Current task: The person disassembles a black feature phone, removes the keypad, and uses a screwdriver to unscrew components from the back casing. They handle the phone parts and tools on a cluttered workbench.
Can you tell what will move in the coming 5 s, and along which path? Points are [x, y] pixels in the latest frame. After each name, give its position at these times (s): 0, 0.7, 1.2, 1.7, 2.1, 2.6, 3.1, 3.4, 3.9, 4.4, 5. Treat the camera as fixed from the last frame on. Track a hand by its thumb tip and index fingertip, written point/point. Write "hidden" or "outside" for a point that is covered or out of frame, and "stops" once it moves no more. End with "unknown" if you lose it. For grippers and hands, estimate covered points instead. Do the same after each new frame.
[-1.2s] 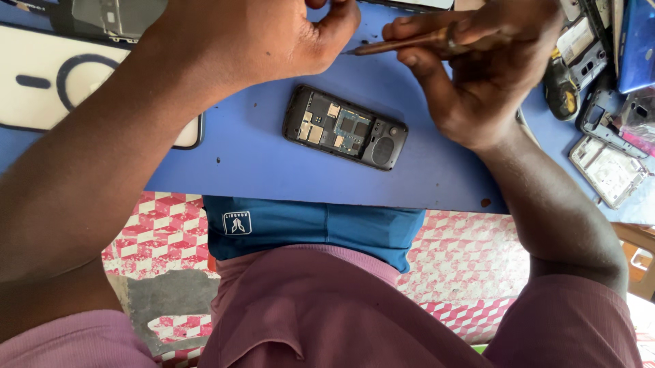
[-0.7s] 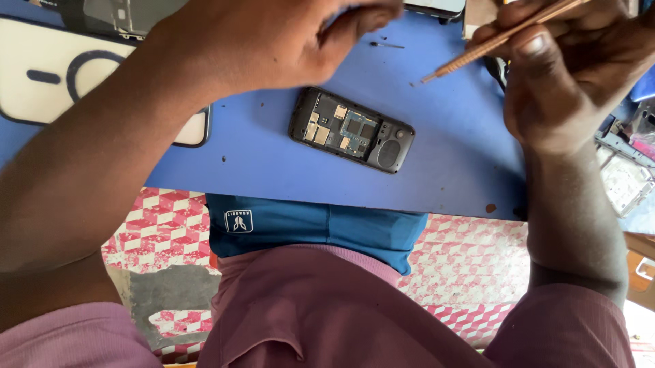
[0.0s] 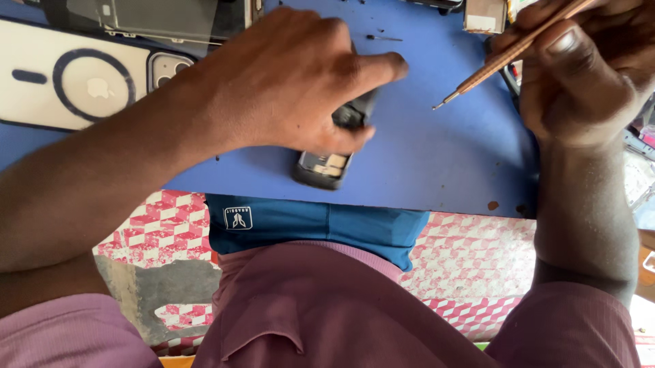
black feature phone with open back: [338, 127] [326, 128] stops
copper precision screwdriver: [512, 51] [431, 108] [422, 96] [418, 91] [413, 94] [414, 96] [421, 119] [411, 143] [406, 137] [397, 146] [403, 145]
left hand: [360, 128]/[383, 68] [342, 131]/[335, 84] [333, 124]/[327, 86] [329, 120]/[334, 90] [330, 121]/[336, 89] [328, 119]/[341, 92] [333, 121]/[337, 103] stops
right hand: [557, 30]/[547, 25] [445, 97]/[483, 42] [433, 84]/[466, 37] [434, 80]/[464, 42] [429, 83]/[457, 44] [428, 87]/[461, 44] [435, 122]/[476, 86] [415, 153]/[444, 142] [401, 139]/[418, 137] [389, 157]/[419, 147] [396, 153]/[427, 140]

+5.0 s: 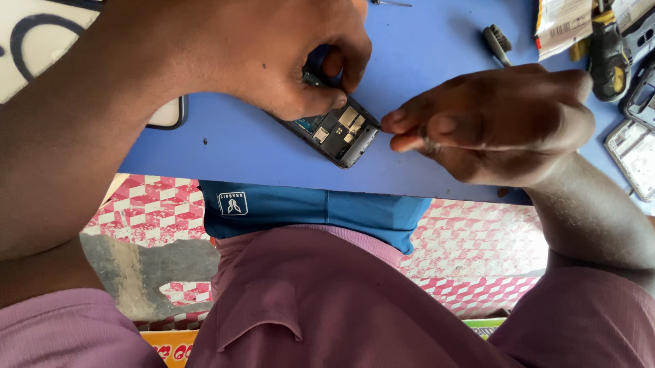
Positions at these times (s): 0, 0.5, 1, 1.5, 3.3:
black feature phone with open back: [322, 112] [323, 112] [322, 111] [322, 108] [304, 94]
copper precision screwdriver: [411, 130] [418, 126] [424, 121] [411, 129] [408, 141]
right hand: [402, 138]/[440, 125] [402, 144]/[448, 120] [401, 140]/[453, 103] [401, 143]/[446, 130] [403, 140]/[437, 139]

